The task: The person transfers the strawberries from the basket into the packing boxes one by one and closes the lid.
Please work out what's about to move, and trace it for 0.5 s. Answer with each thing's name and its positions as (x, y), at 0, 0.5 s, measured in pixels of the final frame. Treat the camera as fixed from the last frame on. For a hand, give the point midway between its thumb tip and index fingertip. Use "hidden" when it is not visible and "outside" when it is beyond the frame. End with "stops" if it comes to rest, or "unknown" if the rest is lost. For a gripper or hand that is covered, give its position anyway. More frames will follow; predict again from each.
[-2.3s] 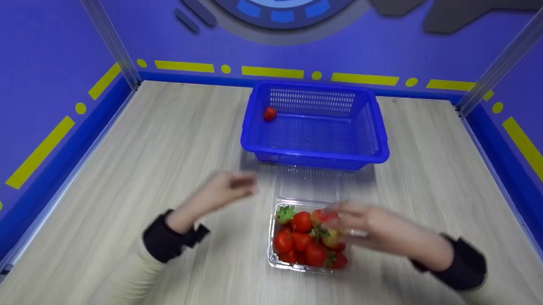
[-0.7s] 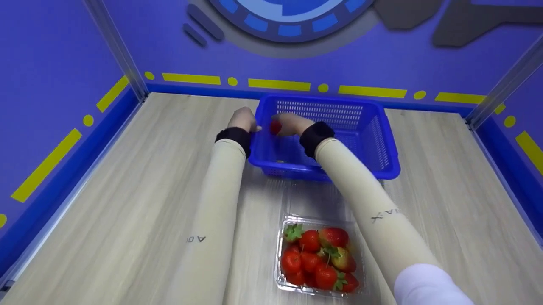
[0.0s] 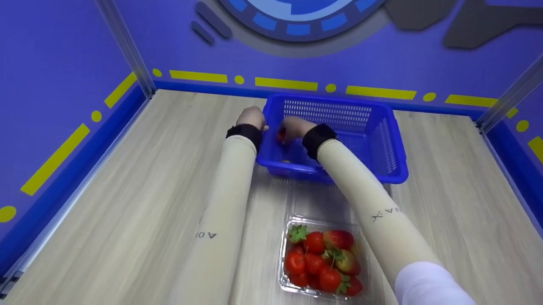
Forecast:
red strawberry: (282, 134) (302, 119)
right hand: (288, 145) (301, 130)

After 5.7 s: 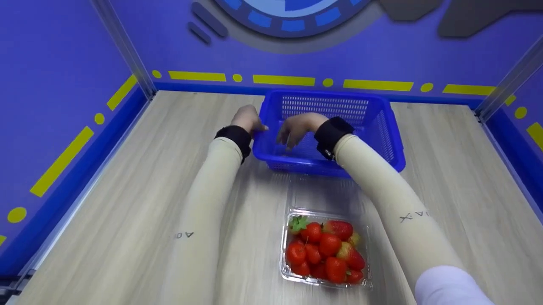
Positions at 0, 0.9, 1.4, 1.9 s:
right hand: (285, 150) (285, 162) (285, 161) (297, 144)

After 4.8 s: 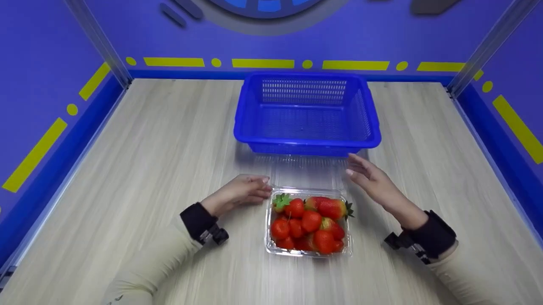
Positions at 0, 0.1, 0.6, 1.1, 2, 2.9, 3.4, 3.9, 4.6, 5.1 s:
clear plastic clamshell box: (309, 222) (309, 222) (306, 230) (306, 221) (308, 187) (308, 190) (309, 188) stops
left hand: (271, 185) (274, 182) (280, 187) (279, 176) (278, 175) (278, 215) (279, 211) (295, 190) unknown
right hand: (347, 170) (350, 173) (341, 189) (342, 179) (347, 177) (344, 217) (343, 215) (344, 209) stops

